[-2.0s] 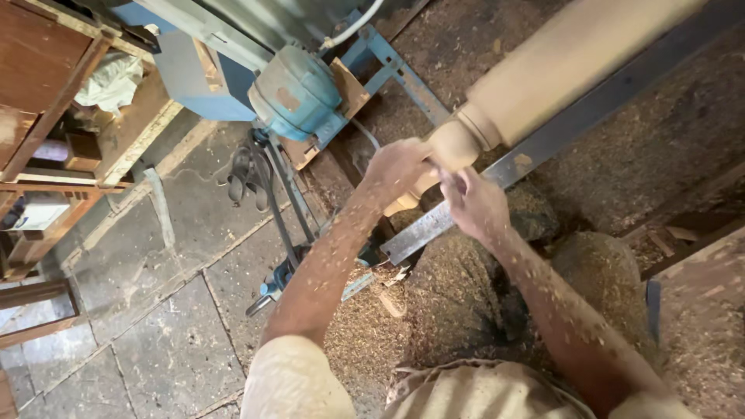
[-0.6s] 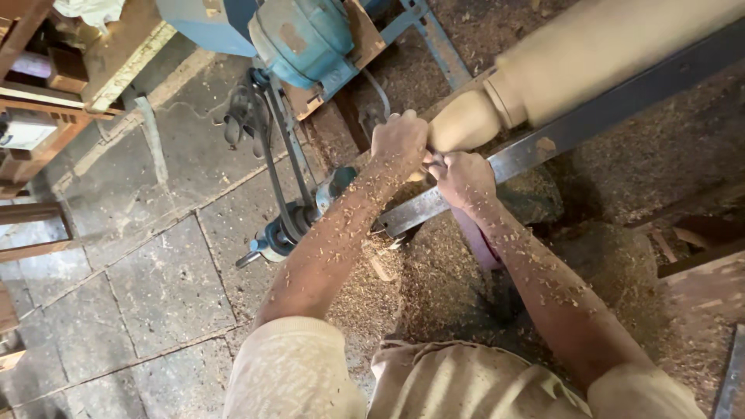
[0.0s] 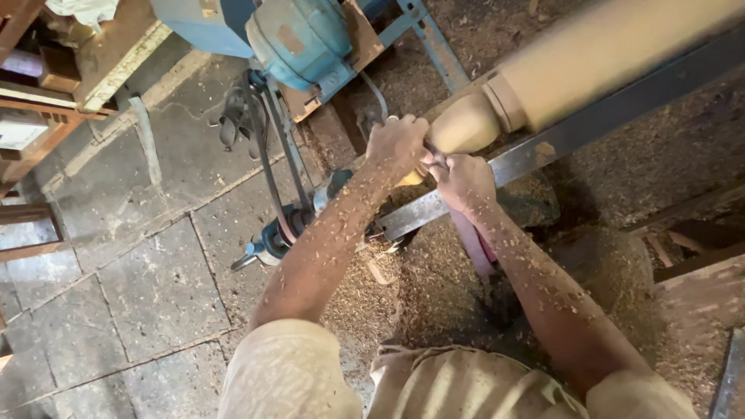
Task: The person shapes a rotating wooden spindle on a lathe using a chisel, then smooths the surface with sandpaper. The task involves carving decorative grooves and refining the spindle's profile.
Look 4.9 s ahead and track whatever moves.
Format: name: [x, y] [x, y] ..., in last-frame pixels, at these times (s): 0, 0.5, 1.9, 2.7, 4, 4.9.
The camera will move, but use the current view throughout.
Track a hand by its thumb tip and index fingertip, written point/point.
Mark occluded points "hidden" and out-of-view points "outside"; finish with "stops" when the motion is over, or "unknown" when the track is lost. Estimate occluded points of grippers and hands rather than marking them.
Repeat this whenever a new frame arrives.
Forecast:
chisel with reddish-purple handle: [462, 220] [466, 221] [457, 219] [453, 204] [457, 195] [509, 172]
left hand: [430, 152]/[421, 137] [435, 160]/[422, 140] [430, 159]/[422, 136] [466, 127]/[460, 111] [478, 109]/[477, 101] [479, 116]/[471, 108]
right hand: [433, 169]/[446, 176] [430, 164]/[443, 170] [429, 164]/[447, 177] [454, 152]/[461, 171] [467, 145]/[465, 164] [486, 157]/[491, 117]

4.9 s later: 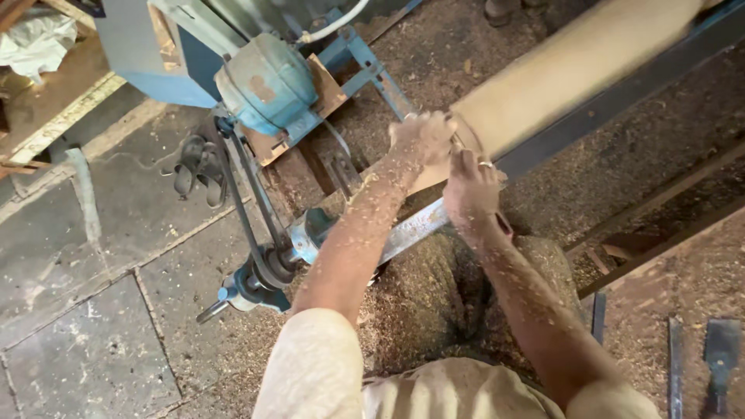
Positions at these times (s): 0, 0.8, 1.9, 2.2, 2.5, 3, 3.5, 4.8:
chisel with reddish-purple handle: [480, 192] [482, 205] [481, 205] [482, 207] [484, 199] [473, 208] [458, 214] [443, 224]
left hand: [447, 146]/[438, 139] [430, 156]/[425, 124] [437, 150]/[431, 117] [442, 145]/[436, 111] [440, 152]/[432, 114] [424, 165]/[413, 129] [407, 173]/[391, 138] [407, 174]/[402, 155]
right hand: [457, 181]/[458, 146] [439, 193]/[441, 171] [441, 200]/[440, 163] [445, 192]/[444, 155] [443, 187]/[443, 165] [430, 198]/[430, 175] [416, 207]/[410, 187] [411, 175]/[427, 183]

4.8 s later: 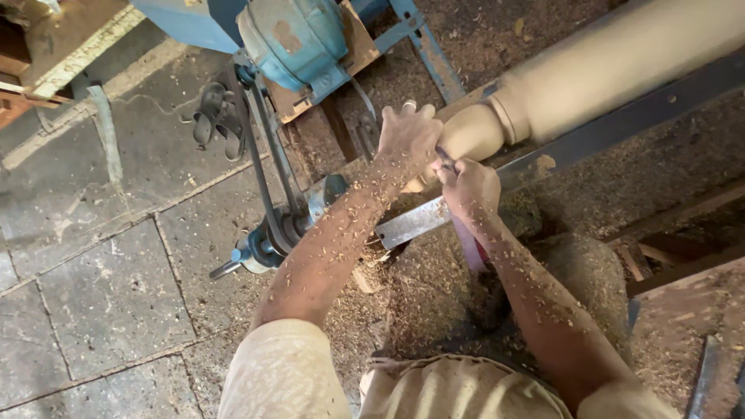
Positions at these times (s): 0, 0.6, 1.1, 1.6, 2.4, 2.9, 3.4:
chisel with reddish-purple handle: [461, 221] [456, 206] [445, 229] [440, 221] [442, 232] [455, 224] [458, 218]
left hand: [430, 162]/[429, 141] [467, 163]/[471, 130] [422, 166]/[421, 149] [420, 171]/[418, 144] [422, 163]/[414, 164] [422, 145]/[421, 146] [409, 152]/[409, 128]
right hand: [435, 164]/[451, 173] [455, 156]/[466, 175] [431, 192]/[435, 185] [426, 190]/[437, 191] [414, 222]/[416, 188] [421, 211]/[426, 183] [416, 213]/[418, 189]

